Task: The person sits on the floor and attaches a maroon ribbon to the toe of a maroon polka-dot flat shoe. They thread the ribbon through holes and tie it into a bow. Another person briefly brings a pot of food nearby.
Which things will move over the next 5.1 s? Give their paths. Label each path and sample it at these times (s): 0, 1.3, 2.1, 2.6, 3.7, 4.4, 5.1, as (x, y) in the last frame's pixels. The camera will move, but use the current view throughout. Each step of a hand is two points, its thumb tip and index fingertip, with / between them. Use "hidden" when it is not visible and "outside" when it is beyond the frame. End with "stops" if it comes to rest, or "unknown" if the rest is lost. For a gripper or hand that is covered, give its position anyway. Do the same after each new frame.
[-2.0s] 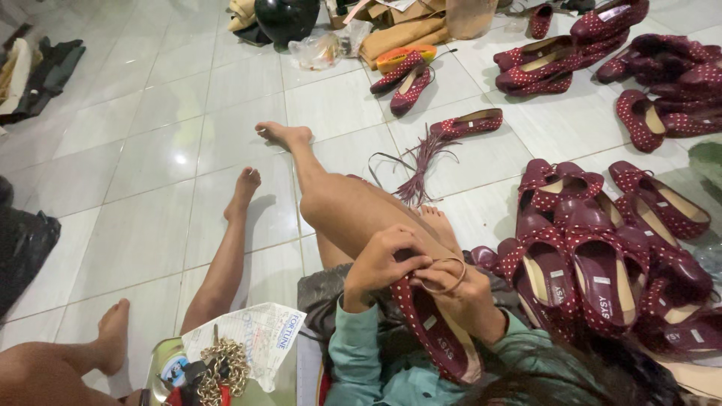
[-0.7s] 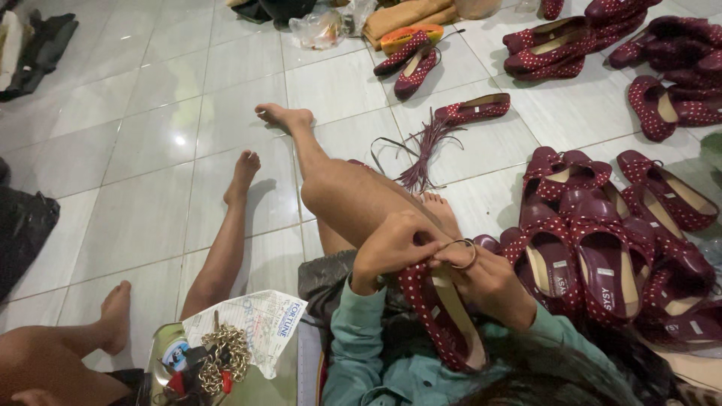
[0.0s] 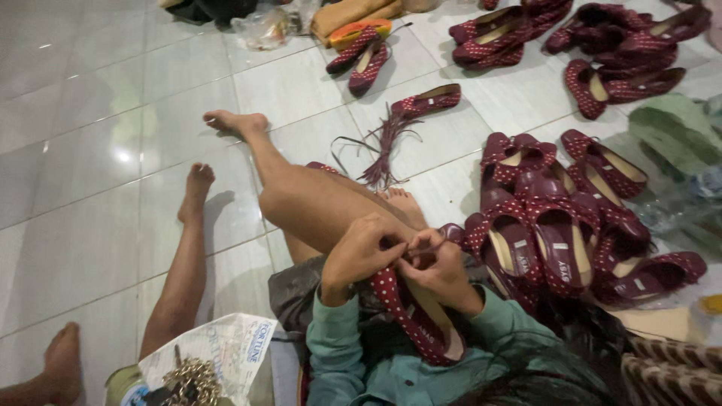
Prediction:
maroon polka-dot flat shoe: (412, 304) (413, 300) (414, 306) (403, 301) (411, 292) (423, 297) (426, 297)
thin maroon ribbon: (413, 253) (419, 246) (404, 256) (430, 264) (435, 249) (446, 259) (449, 260)
left hand: (406, 248)/(407, 241) (401, 262)/(405, 255) (397, 264)/(398, 256) (384, 256)/(379, 249) (393, 246)/(389, 244) (408, 245)/(399, 249) (407, 240)/(399, 246)
right hand: (399, 262)/(412, 250) (401, 262)/(401, 251) (410, 267)/(414, 259) (476, 269)/(482, 270) (425, 253)/(422, 251) (415, 266)/(418, 247) (418, 264)/(419, 247)

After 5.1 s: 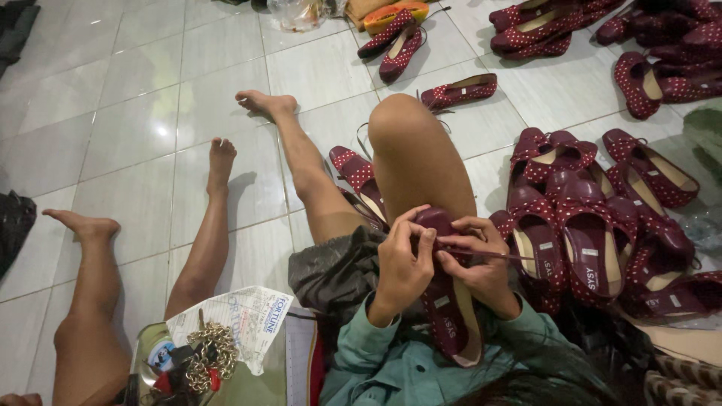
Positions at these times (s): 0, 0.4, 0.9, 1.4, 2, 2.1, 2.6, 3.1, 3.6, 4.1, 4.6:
thin maroon ribbon: (474, 253) (475, 250) (472, 254) (472, 252) (467, 249) (467, 247) (468, 246) (461, 252) (458, 249) stops
left hand: (432, 228)/(424, 233) (427, 242)/(423, 225) (435, 255)/(441, 242) (442, 253)/(438, 242) (442, 251)/(443, 237) (443, 248)/(443, 236) (441, 253)/(440, 235) (436, 257)/(428, 246) (434, 256)/(431, 244) stops
right hand: (441, 254)/(444, 237) (451, 259)/(451, 236) (455, 262)/(455, 252) (454, 260)/(455, 249) (461, 248)/(458, 249) (471, 241)/(465, 241) (530, 209)/(506, 191) (489, 225)/(483, 202) (480, 252)/(471, 238) (478, 258)/(471, 247) (475, 260)/(466, 246)

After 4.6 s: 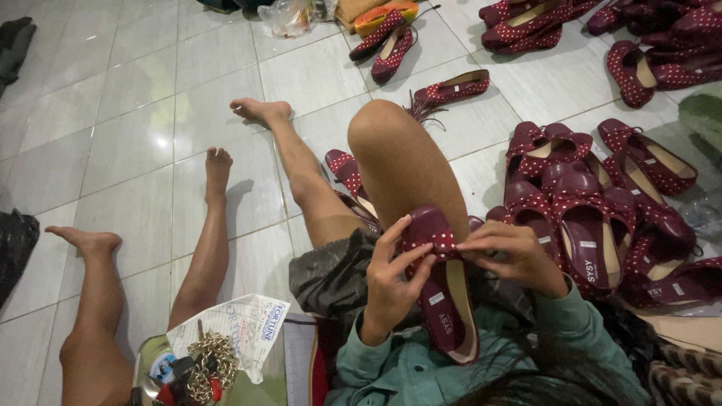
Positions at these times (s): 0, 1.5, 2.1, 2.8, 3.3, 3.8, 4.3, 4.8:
thin maroon ribbon: (449, 250) (449, 251) (447, 249) (445, 251) (445, 253) (446, 254) (443, 246) (436, 235)
right hand: (471, 259)/(462, 245) (462, 254)/(459, 246) (461, 254)/(461, 247) (457, 254)/(455, 243) (458, 259)/(454, 249) (454, 261)/(457, 256) (451, 252)/(454, 244) (444, 241)/(445, 228)

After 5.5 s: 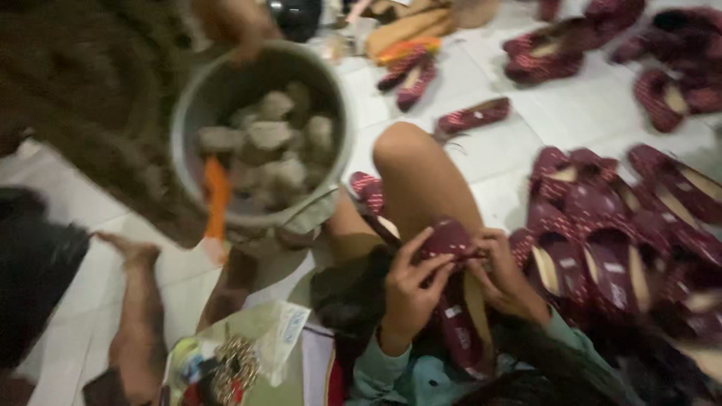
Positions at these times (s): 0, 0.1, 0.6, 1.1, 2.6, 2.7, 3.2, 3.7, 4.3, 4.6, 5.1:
left hand: (450, 268)/(446, 257) (446, 268)/(440, 258) (438, 267)/(431, 261) (421, 269)/(418, 263) (453, 268)/(446, 257) (452, 267)/(445, 256) (455, 258)/(446, 247) (429, 275)/(429, 264) (451, 273)/(446, 260) (451, 269)/(443, 261) (446, 262)/(436, 258)
right hand: (473, 263)/(470, 250) (478, 262)/(474, 248) (494, 257)/(482, 254) (491, 258)/(480, 252) (465, 267)/(472, 260) (465, 267)/(471, 262) (464, 265)/(473, 260) (468, 270)/(475, 261) (461, 269)/(465, 261) (462, 271)/(465, 263) (456, 269)/(460, 261)

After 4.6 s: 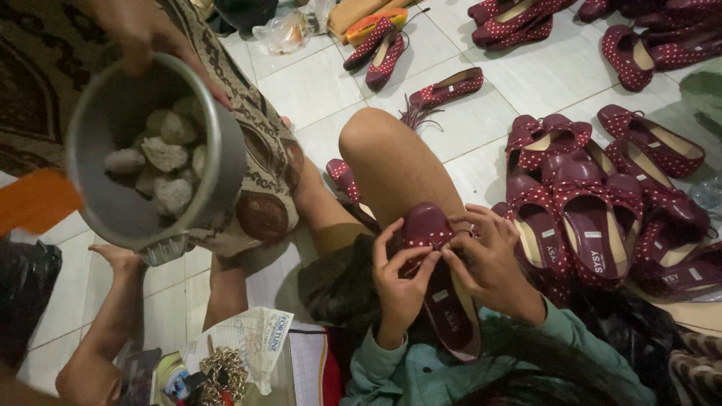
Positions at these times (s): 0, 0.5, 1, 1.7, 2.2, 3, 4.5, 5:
left hand: (435, 255)/(427, 247) (430, 248)/(419, 244) (414, 266)/(410, 256) (392, 291)/(400, 272) (394, 303)/(420, 284) (407, 295)/(430, 285) (420, 270)/(413, 266) (416, 265)/(407, 265)
right hand: (446, 255)/(449, 247) (440, 254)/(443, 245) (445, 261)/(443, 251) (450, 251)/(456, 244) (459, 244)/(462, 239) (457, 245)/(459, 239) (453, 250)/(453, 242) (449, 250)/(451, 242)

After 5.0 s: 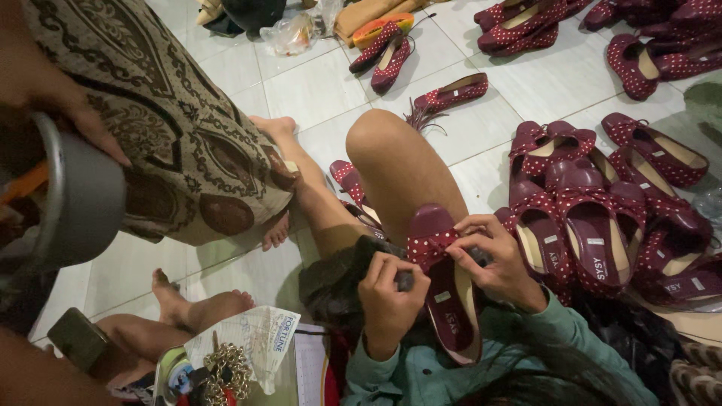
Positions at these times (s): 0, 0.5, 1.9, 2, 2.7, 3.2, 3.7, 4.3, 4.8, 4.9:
thin maroon ribbon: (437, 248) (438, 246) (452, 244) (452, 244) (446, 242) (436, 246) (441, 245) (451, 246) (444, 244) (443, 244)
left hand: (419, 268)/(410, 267) (422, 265)/(414, 264) (448, 260)/(446, 245) (448, 261)/(447, 244) (453, 271)/(448, 247) (429, 268)/(421, 245) (437, 268)/(426, 245) (435, 249)/(428, 237) (433, 248)/(432, 233) (433, 251)/(436, 234)
right hand: (452, 254)/(454, 245) (457, 250)/(456, 243) (462, 253)/(460, 239) (462, 253)/(459, 240) (457, 248)/(455, 236) (455, 249)/(451, 234) (456, 238)/(453, 230) (467, 248)/(471, 239) (451, 258)/(454, 246) (449, 260)/(453, 247)

